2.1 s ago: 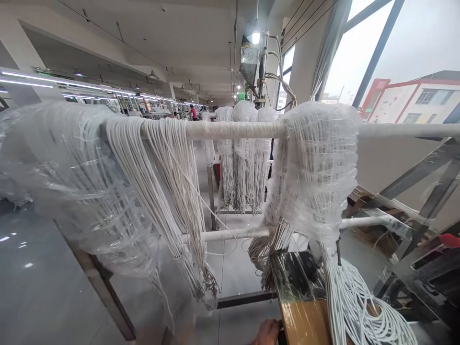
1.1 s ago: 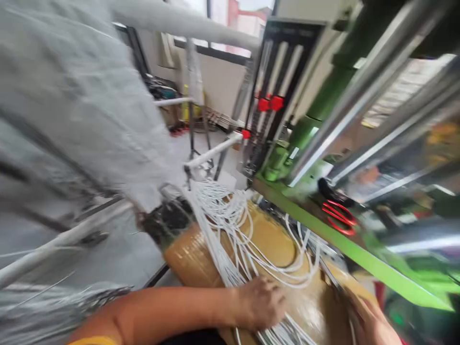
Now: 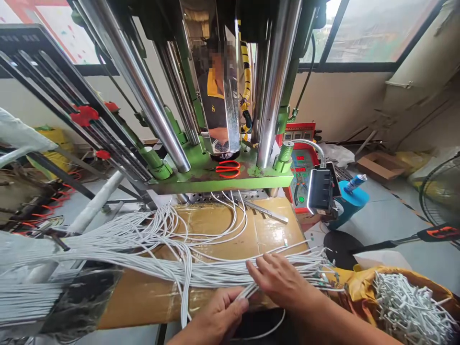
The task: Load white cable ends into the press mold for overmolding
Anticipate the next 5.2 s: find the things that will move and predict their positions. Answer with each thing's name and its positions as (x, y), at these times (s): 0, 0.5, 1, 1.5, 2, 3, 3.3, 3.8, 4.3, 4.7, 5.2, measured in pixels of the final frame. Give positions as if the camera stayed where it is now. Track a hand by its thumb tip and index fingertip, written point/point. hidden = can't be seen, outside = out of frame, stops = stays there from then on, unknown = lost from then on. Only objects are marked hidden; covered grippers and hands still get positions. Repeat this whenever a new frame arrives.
metal fixture bar: (267, 212) (267, 212) (267, 212) (267, 212) (267, 211) (258, 238) (260, 241) stops
small bunch of white cables: (243, 296) (225, 300) (222, 311) (219, 298) (218, 267) (245, 282) (240, 270) (232, 267) (237, 270) (232, 263) (231, 260)
left hand: (244, 304)/(249, 315) (229, 297)/(240, 297) (218, 309)/(234, 316) (236, 277)/(243, 287) (237, 257)/(236, 260) (255, 274)/(268, 272) (257, 258)/(258, 260) (250, 249)/(250, 247) (252, 257)/(262, 254) (248, 246)/(251, 243) (249, 242)/(252, 243)
right hand: (264, 270)/(257, 264) (274, 268)/(261, 268) (260, 292)/(258, 303) (239, 267)/(227, 249) (276, 219)/(273, 216) (267, 262)/(262, 243) (262, 269)/(259, 243) stops

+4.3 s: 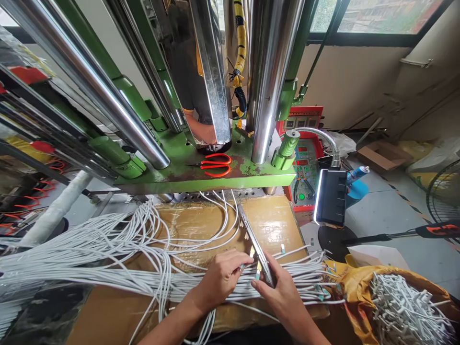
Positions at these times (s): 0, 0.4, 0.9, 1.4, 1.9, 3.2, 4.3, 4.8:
metal fixture bar: (256, 245) (256, 244) (257, 245) (255, 246) (269, 245) hidden (253, 226) (253, 226)
small bunch of white cables: (226, 218) (226, 218) (226, 218) (226, 218) (226, 218) (226, 218) (213, 201) (207, 200)
small bunch of white cables: (226, 284) (222, 276) (221, 272) (221, 267) (233, 261) (236, 247) stops
left hand: (245, 266)/(256, 264) (240, 256)/(244, 250) (242, 250)/(245, 250) (245, 245)/(248, 247) (245, 235)/(243, 229) (246, 217)/(242, 193) (215, 192)/(213, 185) (200, 187)/(211, 188)
right hand: (255, 279)/(255, 249) (255, 280)/(255, 250) (255, 280)/(254, 250) (255, 279)/(253, 250) (271, 280)/(269, 251) unknown

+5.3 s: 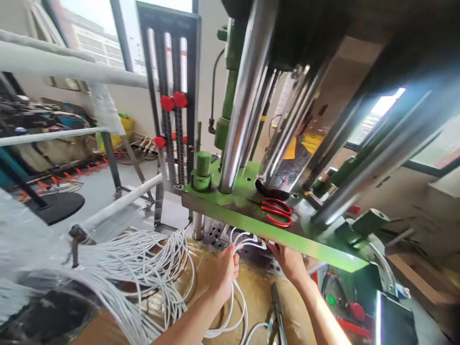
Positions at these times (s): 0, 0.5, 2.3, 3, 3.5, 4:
metal fixture bar: (278, 314) (278, 314) outside (263, 273) hidden hidden
metal fixture bar: (257, 240) (288, 307) (303, 337) stops
small bunch of white cables: (234, 257) outside (172, 257) hidden hidden hidden
small bunch of white cables: (254, 330) (254, 330) outside (240, 315) (246, 284) (250, 262)
left hand: (236, 243)/(241, 247) (272, 311)/(265, 319) (164, 217)/(169, 210) (239, 268)/(240, 241) unknown
right hand: (273, 242)/(275, 242) outside outside (275, 302)/(274, 277) unknown

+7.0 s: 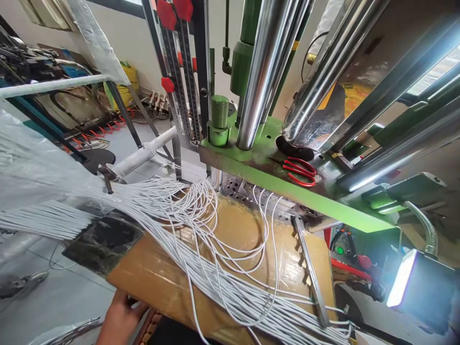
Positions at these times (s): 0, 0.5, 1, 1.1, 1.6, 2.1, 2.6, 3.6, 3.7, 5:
metal fixture bar: (310, 270) (310, 270) (310, 270) (310, 270) (310, 270) (309, 261) (299, 252) stops
small bunch of white cables: hidden hidden hidden hidden hidden hidden hidden (267, 280) (269, 279) outside
left hand: (150, 294)/(142, 286) (149, 294)/(142, 286) outside/(189, 344) outside (252, 309)/(261, 285) (253, 296)/(264, 285) (250, 281)/(253, 282) (261, 279)/(257, 284) (264, 279)/(259, 281) outside

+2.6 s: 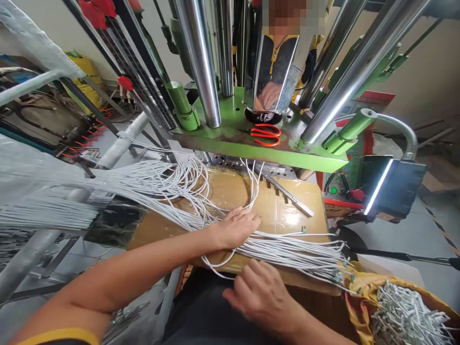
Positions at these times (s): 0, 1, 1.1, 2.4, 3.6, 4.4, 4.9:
metal fixture bar: (288, 195) (288, 195) (288, 195) (288, 195) (284, 191) (283, 215) (285, 215)
small bunch of white cables: hidden (262, 223) (264, 222) (242, 278) (244, 243) (255, 245) (259, 251)
left hand: (248, 227)/(252, 228) (255, 223)/(254, 228) (257, 222)/(255, 225) (251, 279)/(241, 301) (263, 242)/(258, 249) (279, 246)/(277, 254) (275, 250)/(283, 254)
right hand: (231, 281)/(242, 286) (276, 228)/(272, 223) (277, 225)/(276, 228) (265, 277)/(268, 277) (293, 209)/(292, 195) (284, 242)/(278, 226) (284, 241)/(279, 222)

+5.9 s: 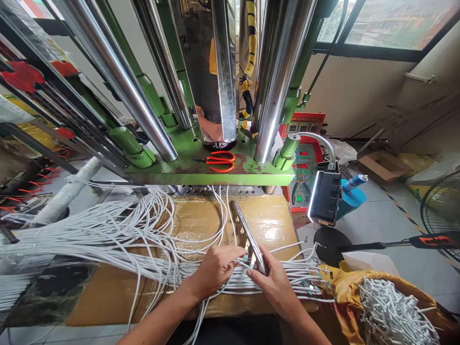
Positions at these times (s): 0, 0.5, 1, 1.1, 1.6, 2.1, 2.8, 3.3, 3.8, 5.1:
metal fixture bar: (250, 238) (250, 237) (254, 236) (255, 235) (254, 236) (262, 236) (262, 235) (262, 236) (266, 240) (264, 237)
small bunch of white cables: (224, 211) (224, 211) (224, 211) (224, 211) (224, 211) (224, 211) (224, 211) (224, 211) (224, 211) (210, 199)
small bunch of white cables: (221, 277) (221, 277) (222, 268) (222, 267) (223, 264) (228, 258) (234, 252) stops
left hand: (233, 263)/(250, 256) (232, 260)/(250, 252) (242, 244)/(245, 241) (242, 244)/(247, 242) (236, 240)/(246, 239) (241, 229)/(245, 218) (245, 227)/(250, 227) (245, 229)/(249, 230) (247, 224)/(254, 214) (214, 195)/(214, 186)
right hand: (248, 270)/(248, 247) (249, 269)/(248, 247) (255, 267)/(252, 245) (254, 267)/(252, 244) (254, 267)/(252, 244) (267, 267)/(262, 243) stops

